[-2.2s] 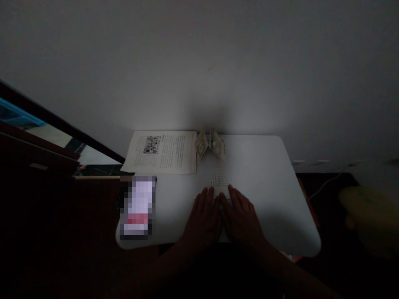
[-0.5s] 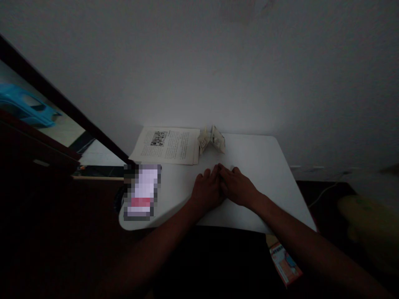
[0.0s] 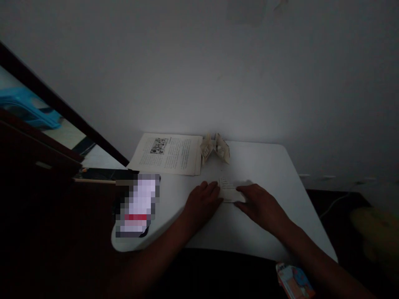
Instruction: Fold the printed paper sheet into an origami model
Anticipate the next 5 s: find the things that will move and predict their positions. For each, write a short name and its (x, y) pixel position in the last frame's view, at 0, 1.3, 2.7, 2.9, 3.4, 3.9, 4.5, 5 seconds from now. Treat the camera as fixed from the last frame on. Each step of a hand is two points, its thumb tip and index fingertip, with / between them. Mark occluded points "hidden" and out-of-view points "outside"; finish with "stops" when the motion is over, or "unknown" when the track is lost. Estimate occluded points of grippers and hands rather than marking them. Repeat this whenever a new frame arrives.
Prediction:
folded printed paper sheet: (229, 191) (221, 187) (223, 187) (222, 186) (217, 190) (215, 196) stops
left hand: (222, 200)/(221, 190) (224, 197)/(220, 176) (229, 203)/(225, 173) (229, 201)/(223, 172) (216, 190)/(212, 173) (221, 198)/(213, 195) (220, 187)/(220, 191) (224, 200)/(216, 195)
right hand: (238, 204)/(236, 190) (236, 189)/(233, 181) (236, 188)/(233, 186) (232, 195)/(230, 188) (234, 192)/(233, 186) (229, 195)/(229, 183) (229, 195)/(228, 189) (230, 191)/(231, 189)

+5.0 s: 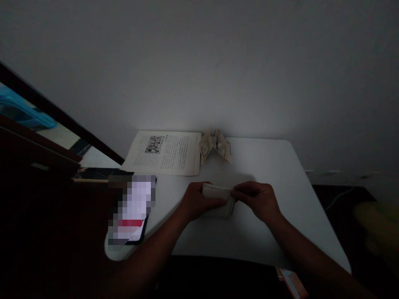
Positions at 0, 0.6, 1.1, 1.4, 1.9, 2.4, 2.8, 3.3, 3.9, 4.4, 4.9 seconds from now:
folded printed paper sheet: (218, 202) (217, 207) (218, 205) (217, 206) (217, 207) (218, 208) (226, 207) (243, 210) (238, 210) (235, 211) (233, 208)
left hand: (226, 204)/(217, 197) (223, 206)/(214, 200) (225, 204)/(219, 199) (226, 201)/(217, 200) (224, 201)/(215, 200) (225, 199)/(217, 200) (223, 198)/(226, 189) (240, 195)/(232, 196) (240, 189)/(236, 197) (225, 173)/(231, 185) (223, 173)/(226, 186)
right hand: (232, 194)/(233, 191) (232, 202)/(231, 197) (231, 196)/(231, 198) (231, 195)/(230, 196) (230, 198)/(229, 199) (230, 196)/(231, 197) (237, 194)/(239, 196) (243, 188)/(245, 191) (245, 188)/(246, 189) (239, 191)/(240, 191) (239, 188)/(240, 190)

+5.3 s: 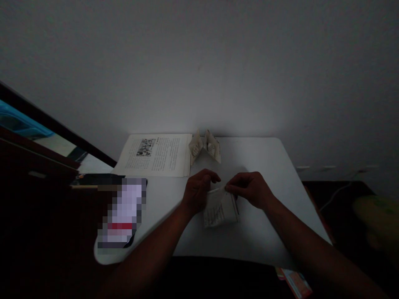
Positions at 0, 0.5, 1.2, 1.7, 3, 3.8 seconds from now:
folded printed paper sheet: (221, 208) (220, 203) (223, 186) (220, 194) (229, 205) (236, 205)
left hand: (209, 175)/(214, 191) (200, 173)/(206, 193) (219, 186)/(215, 175) (221, 184)/(216, 188) (217, 184)/(207, 195) (226, 204)/(214, 215)
right hand: (226, 188)/(228, 188) (225, 187)/(227, 188) (237, 181)/(237, 184) (232, 182)/(234, 184) (236, 183)/(239, 185) (239, 181)/(242, 182)

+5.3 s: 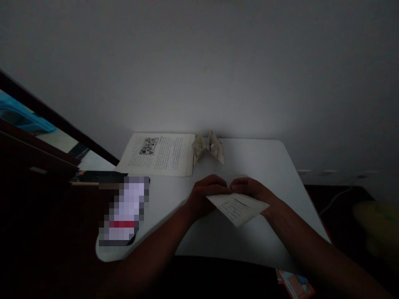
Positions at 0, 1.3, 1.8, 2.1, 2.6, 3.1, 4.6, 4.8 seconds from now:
folded printed paper sheet: (238, 208) (217, 177) (221, 194) (220, 195) (221, 203) (225, 203) stops
left hand: (231, 198)/(233, 195) (216, 179)/(212, 182) (216, 188)/(206, 190) (218, 187)/(213, 186) (219, 187)/(216, 185) (212, 178)/(216, 179) (211, 184)/(217, 182) (212, 185)/(218, 183)
right hand: (232, 189)/(232, 189) (233, 180)/(235, 180) (236, 186)/(237, 186) (235, 190)/(236, 189) (235, 191)/(239, 191) (238, 191)/(243, 192) stops

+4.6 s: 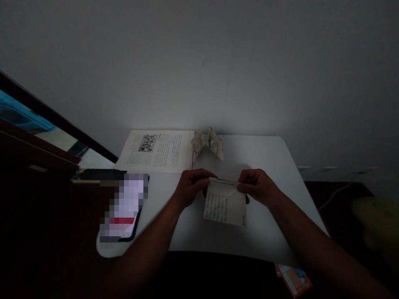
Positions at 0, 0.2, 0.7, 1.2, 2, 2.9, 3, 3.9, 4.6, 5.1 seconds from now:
folded printed paper sheet: (226, 202) (225, 202) (225, 203) (225, 203) (225, 204) (225, 204) (225, 205) (224, 208) (217, 208) (217, 207)
left hand: (211, 180)/(216, 179) (211, 181)/(217, 179) (213, 182)/(219, 181) (212, 181)/(218, 180) (210, 184)/(218, 181) (210, 185)/(218, 182) (212, 185)/(219, 182) (216, 187)/(222, 185) (223, 192)/(224, 192) (221, 190)/(222, 191)
right hand: (239, 188)/(243, 188) (238, 188)/(241, 188) (238, 188)/(241, 188) (238, 188)/(242, 188) (238, 188)/(242, 188) (237, 189)/(241, 188) (237, 189)/(241, 189) (235, 192)/(238, 191) (225, 196)/(228, 196) (228, 194)/(228, 197)

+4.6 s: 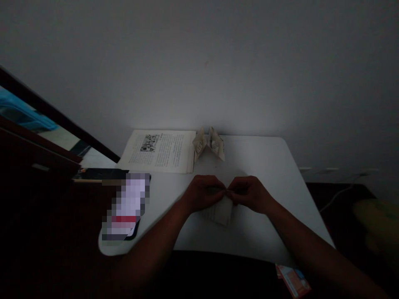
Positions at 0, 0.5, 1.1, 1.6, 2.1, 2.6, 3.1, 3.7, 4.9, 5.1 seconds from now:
folded printed paper sheet: (218, 208) (218, 207) (220, 197) (222, 191) (228, 189) (220, 181) (222, 191) (219, 198) (233, 195) (232, 196)
left hand: (225, 192)/(225, 192) (222, 190)/(223, 191) (209, 178)/(210, 178) (217, 178)/(214, 163) (224, 192)/(233, 182) (219, 179)/(220, 180) (223, 184)/(220, 181) (218, 183)/(219, 184) (220, 183)/(218, 193) (218, 183)/(225, 182)
right hand: (226, 196)/(230, 197) (229, 194)/(229, 197) (234, 188)/(234, 191) (233, 182)/(235, 183) (238, 177)/(238, 173) (233, 178)/(233, 175) (235, 180)/(235, 184) (230, 187)/(231, 190) (242, 176)/(244, 179) (241, 177)/(243, 179)

